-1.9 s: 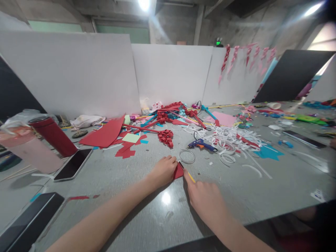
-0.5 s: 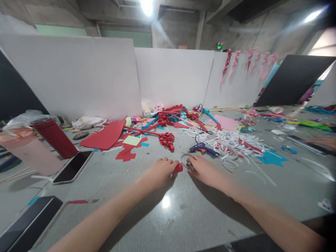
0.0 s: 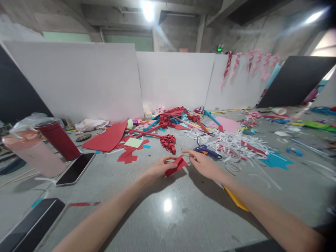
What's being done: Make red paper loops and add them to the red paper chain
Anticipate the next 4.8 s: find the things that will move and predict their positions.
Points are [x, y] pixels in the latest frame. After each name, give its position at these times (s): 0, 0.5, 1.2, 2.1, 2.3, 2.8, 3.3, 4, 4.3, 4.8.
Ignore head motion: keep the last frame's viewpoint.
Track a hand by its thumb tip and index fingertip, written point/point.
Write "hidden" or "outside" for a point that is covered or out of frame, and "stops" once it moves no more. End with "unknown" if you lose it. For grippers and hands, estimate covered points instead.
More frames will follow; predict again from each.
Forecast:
small red paper rectangle: [176, 166] [178, 164] [179, 169] [182, 167] [182, 168] [181, 169] [181, 170] [184, 170] stops
left hand: [179, 164]/[180, 159] [172, 154]/[177, 157] [173, 160]/[176, 163] [177, 163]/[179, 162] [178, 163]/[180, 163] [180, 164]/[180, 166] [179, 164]/[181, 165] [179, 166]/[183, 164] stops
right hand: [189, 157]/[182, 153] [186, 158]/[187, 163] [188, 157]/[184, 153] [186, 167]/[180, 160] [185, 166]/[180, 159] [183, 164]/[183, 164] stops

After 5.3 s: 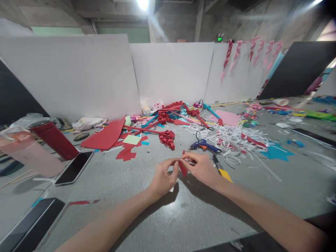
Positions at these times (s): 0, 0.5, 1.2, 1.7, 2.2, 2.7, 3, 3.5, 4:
small red paper rectangle: [183, 166] [180, 165] [176, 160] [174, 159] [174, 160] [175, 161] [175, 161] [176, 167] [172, 171]
left hand: [179, 163]/[183, 161] [175, 160]/[178, 161] [168, 153]/[170, 156] [165, 150]/[166, 154] [165, 150]/[166, 154] [165, 151]/[166, 155] [165, 151]/[166, 155] [177, 158]/[177, 157] [174, 160]/[174, 164]
right hand: [182, 160]/[181, 163] [182, 161]/[177, 161] [182, 159]/[179, 149] [186, 156]/[182, 149] [187, 154]/[183, 150] [187, 154]/[183, 152] [187, 154]/[184, 155] [185, 160]/[183, 163] [186, 161]/[181, 156]

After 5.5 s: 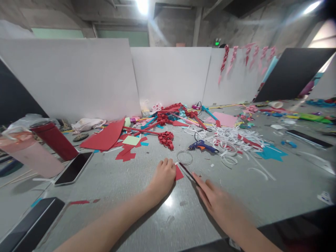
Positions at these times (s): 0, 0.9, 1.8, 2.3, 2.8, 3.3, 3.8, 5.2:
small red paper rectangle: [178, 173] [178, 174] [179, 174] [177, 172] [169, 167] [169, 166] [175, 169] [175, 170]
yellow utility knife: [195, 181] [185, 175] [185, 176] [205, 179] [227, 174] [234, 175] stops
thin roll of white tape: [184, 157] [184, 157] [184, 157] [184, 157] [184, 157] [185, 161] [241, 169] [238, 165]
left hand: [170, 172]/[174, 169] [170, 174]/[175, 171] [171, 173]/[175, 170] [169, 173]/[173, 170] [163, 158]/[167, 160] [164, 166]/[168, 165] [170, 171]/[176, 168] [171, 176]/[172, 176]
right hand: [200, 190]/[193, 174] [194, 189]/[186, 174] [194, 188]/[186, 174] [209, 185]/[203, 173] [226, 179]/[227, 171] [191, 167]/[191, 167] [236, 163]/[236, 168] unknown

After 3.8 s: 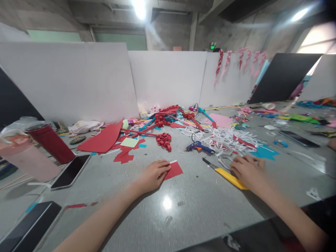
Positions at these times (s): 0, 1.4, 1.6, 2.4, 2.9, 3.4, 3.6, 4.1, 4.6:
left hand: [168, 172]/[174, 169] [169, 177]/[170, 177] [169, 176]/[170, 177] [167, 168]/[170, 168] [169, 172]/[169, 165] [169, 170]/[167, 171] [169, 169]/[166, 171] [171, 173]/[171, 164] [170, 170]/[171, 171]

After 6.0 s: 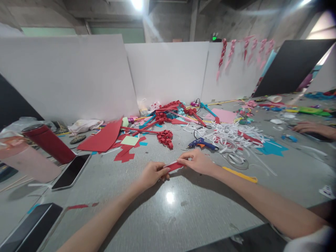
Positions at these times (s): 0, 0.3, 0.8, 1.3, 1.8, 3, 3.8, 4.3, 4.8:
small red paper rectangle: [174, 166] [174, 164] [176, 158] [174, 163] [175, 159] [176, 159] [174, 158] [172, 162] [172, 164]
left hand: [172, 168]/[170, 178] [172, 166]/[171, 177] [172, 163]/[174, 173] [177, 166]/[178, 173] [176, 166]/[176, 174] [176, 166]/[176, 173] [173, 165]/[173, 171] [167, 159]/[168, 167] [168, 162]/[171, 164]
right hand: [178, 161]/[180, 166] [179, 156]/[180, 161] [178, 155]/[181, 167] [175, 159]/[180, 171] [177, 154]/[183, 166] [172, 163]/[177, 173] [182, 149]/[181, 154] [178, 156]/[177, 157] [176, 165]/[173, 166]

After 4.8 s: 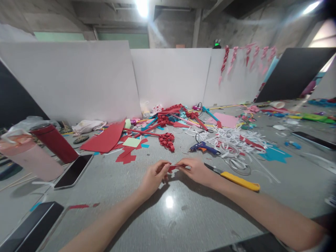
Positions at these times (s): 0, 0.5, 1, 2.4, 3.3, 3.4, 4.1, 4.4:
left hand: [170, 165]/[173, 167] [170, 163]/[172, 170] [170, 165]/[172, 167] [170, 168]/[172, 170] [172, 174]/[176, 174] stops
right hand: [178, 168]/[174, 169] [177, 170]/[171, 167] [175, 170]/[171, 163] [175, 169]/[171, 168] [175, 172]/[173, 174] stops

